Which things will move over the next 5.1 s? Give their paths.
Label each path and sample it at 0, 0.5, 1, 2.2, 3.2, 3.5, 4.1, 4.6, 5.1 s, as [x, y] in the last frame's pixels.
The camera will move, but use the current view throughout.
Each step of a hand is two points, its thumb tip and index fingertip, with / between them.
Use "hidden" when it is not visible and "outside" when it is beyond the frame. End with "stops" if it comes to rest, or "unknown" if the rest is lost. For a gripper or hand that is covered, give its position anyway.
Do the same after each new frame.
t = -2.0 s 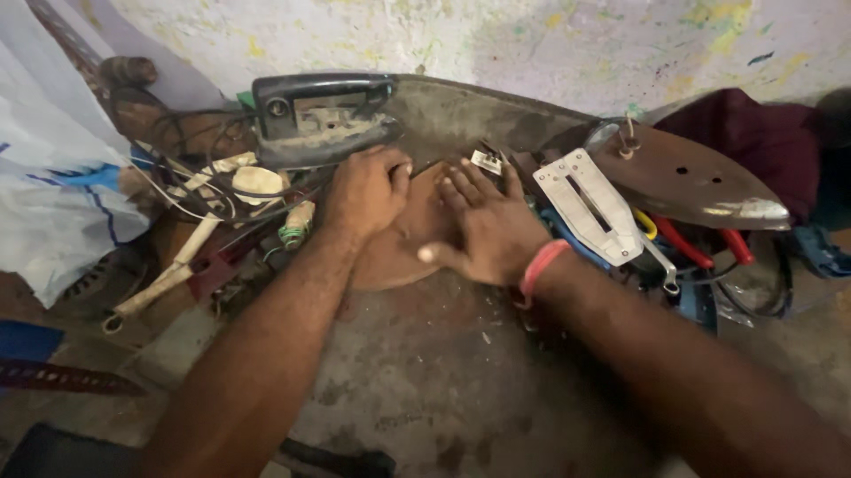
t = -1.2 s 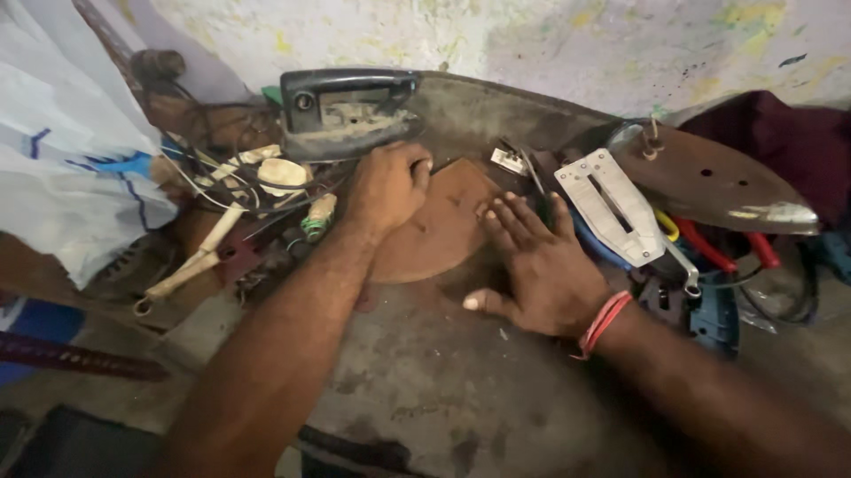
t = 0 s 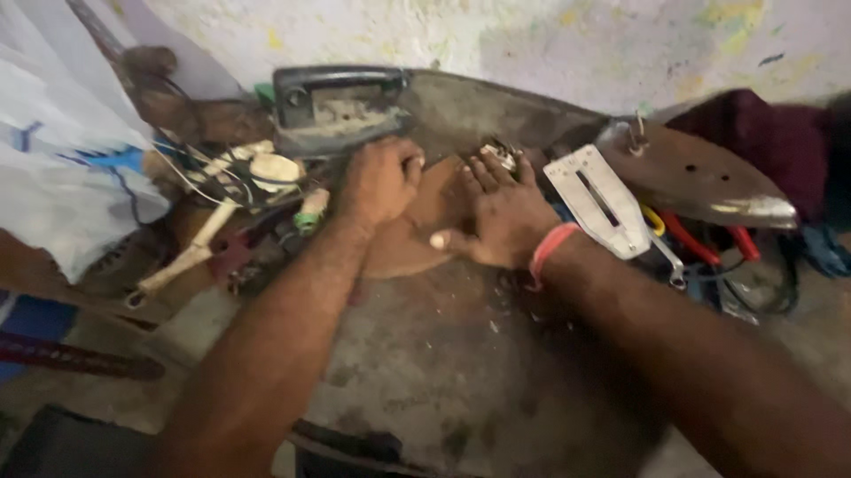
small piece of sandpaper: hidden hidden hidden hidden hidden hidden hidden [494, 203] [478, 177]
left hand: [417, 160]/[418, 155] [417, 158]/[418, 154] [416, 159]/[418, 154] [419, 156]/[418, 152] [415, 159]/[419, 152] [418, 160]/[418, 154] [415, 158]/[418, 153] [418, 146]/[414, 138] [439, 163]/[442, 133]
right hand: [441, 242]/[472, 165] [447, 261]/[476, 162] [439, 226]/[461, 161] [455, 258]/[467, 181] [444, 267]/[456, 182] [437, 242]/[459, 165] [432, 235]/[454, 163] [502, 229]/[468, 208] [500, 186]/[503, 174]

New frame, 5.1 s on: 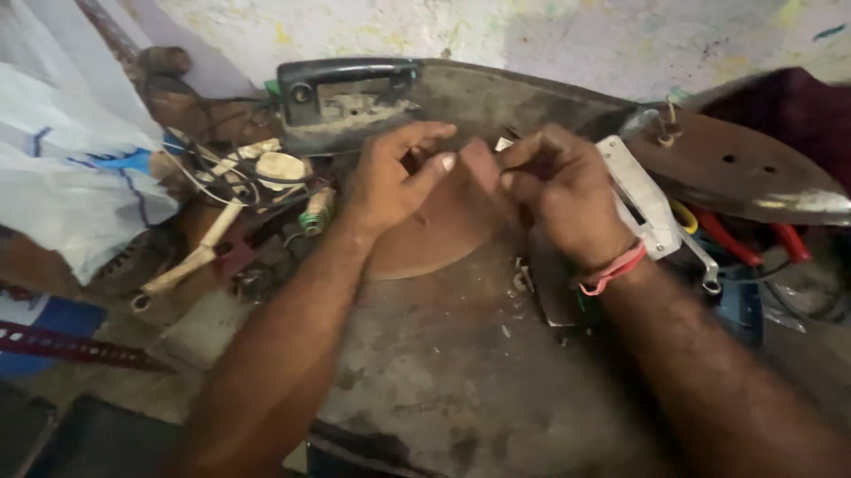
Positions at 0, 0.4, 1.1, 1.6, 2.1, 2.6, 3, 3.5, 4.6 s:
small piece of sandpaper: [487, 175] [474, 178] [466, 170] [466, 178] [464, 179] [507, 201] [430, 249] [466, 240] [435, 240]
left hand: [446, 161]/[449, 129] [455, 179]/[465, 149] [453, 177]/[460, 154] [456, 188]/[463, 164] [453, 179]/[438, 179] [431, 161]/[428, 149] [427, 165]/[428, 159] stops
right hand: [509, 185]/[513, 172] [491, 183]/[486, 173] [484, 199]/[482, 165] [473, 204]/[478, 174] [467, 222]/[476, 196] [513, 238]/[491, 211] [441, 296]/[422, 255] [471, 288]/[478, 283] [464, 287]/[447, 260]

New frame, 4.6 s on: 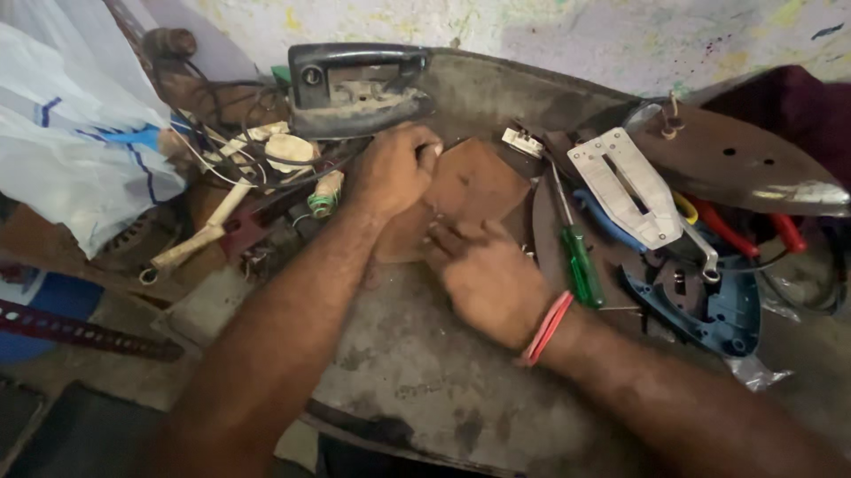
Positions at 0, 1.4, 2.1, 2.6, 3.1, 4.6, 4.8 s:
small piece of sandpaper: [445, 226] hidden hidden hidden [488, 209] hidden hidden
right hand: [473, 272]/[456, 245] [485, 236]/[476, 215] [499, 250]/[511, 250] [500, 228]/[503, 221] [479, 250]/[487, 255] [483, 245]/[489, 245] [475, 272]/[482, 271]

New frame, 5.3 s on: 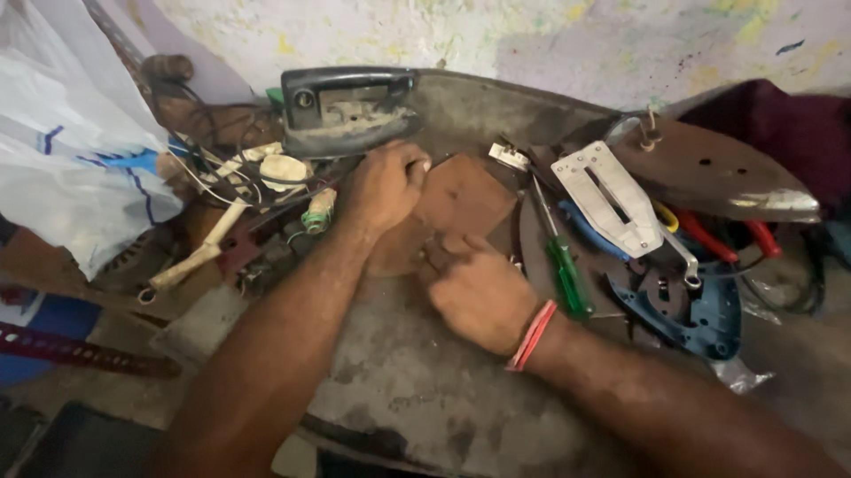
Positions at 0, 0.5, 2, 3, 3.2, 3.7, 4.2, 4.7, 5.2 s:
small piece of sandpaper: [433, 246] hidden [464, 160] [425, 192] [428, 174] [423, 179] [426, 177] [442, 159] [456, 144]
left hand: [420, 165]/[423, 162] [422, 167]/[425, 165] [459, 180]/[456, 175] [428, 210]/[433, 185] [436, 208]/[449, 190] [423, 218]/[443, 198] [425, 207]/[447, 185] [445, 195]/[462, 169] [464, 175]/[479, 152]
right hand: [447, 287]/[443, 270] [457, 278]/[455, 270] [487, 185]/[497, 162] [513, 187]/[509, 154] [512, 185]/[508, 151] [512, 194]/[506, 159] [504, 204]/[498, 172] [491, 217]/[492, 184] [494, 221]/[495, 198]

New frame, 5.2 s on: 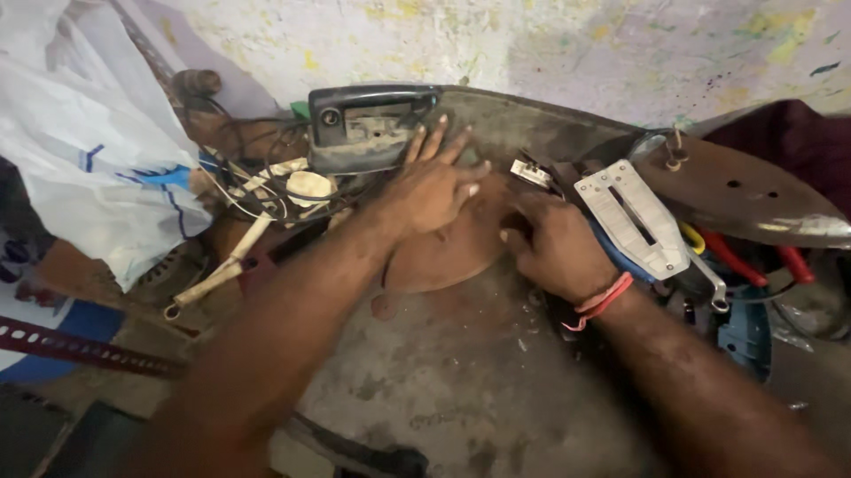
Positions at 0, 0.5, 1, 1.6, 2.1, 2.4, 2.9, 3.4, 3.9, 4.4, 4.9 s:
small piece of sandpaper: [468, 158] [465, 159] [458, 176] [445, 192] [423, 204] [479, 173] [470, 175] [435, 202] [418, 206] [442, 175] [440, 164]
left hand: [477, 189]/[491, 166] [471, 188]/[487, 171] [458, 210]/[473, 195] [437, 228]/[461, 210] [414, 241]/[436, 224] [471, 203]/[488, 192] [465, 209]/[471, 198] [427, 236]/[445, 223] [419, 241]/[435, 223] [447, 215]/[460, 192] [449, 195]/[459, 176]
right hand: [506, 236]/[507, 213] [499, 233]/[506, 208] [498, 233]/[497, 185] [497, 231]/[496, 177] [496, 231]/[494, 177] [496, 229]/[495, 181] [497, 230]/[496, 180] [497, 232]/[495, 182] [493, 230]/[494, 179] stops

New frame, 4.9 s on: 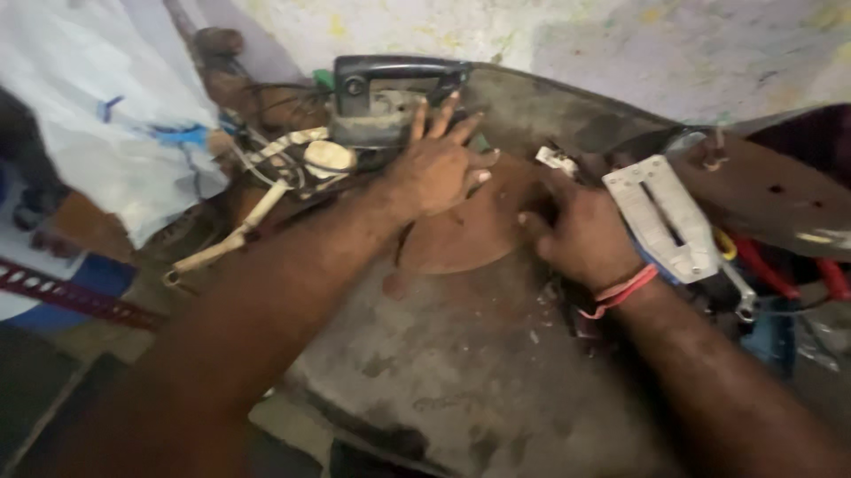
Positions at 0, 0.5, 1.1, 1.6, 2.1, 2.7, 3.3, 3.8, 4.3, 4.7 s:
small piece of sandpaper: [479, 145] [481, 147] [472, 159] [464, 169] [441, 184] [450, 192] [467, 185] [520, 153] [525, 166] hidden
left hand: [486, 178]/[497, 159] [488, 179]/[497, 165] [488, 175]/[490, 165] [464, 206]/[485, 189] [438, 224]/[456, 204] [445, 230]/[466, 210] [455, 223]/[479, 209] [491, 195]/[505, 181] [511, 156]/[535, 119] [491, 122]/[493, 99]
right hand: [527, 217]/[532, 164] [523, 216]/[529, 162] [529, 220]/[539, 164] [528, 217]/[538, 162] [527, 219]/[530, 159] [527, 221]/[535, 162] [527, 218]/[537, 163] [529, 220]/[540, 171] [549, 184]/[539, 145] [550, 184]/[549, 159]

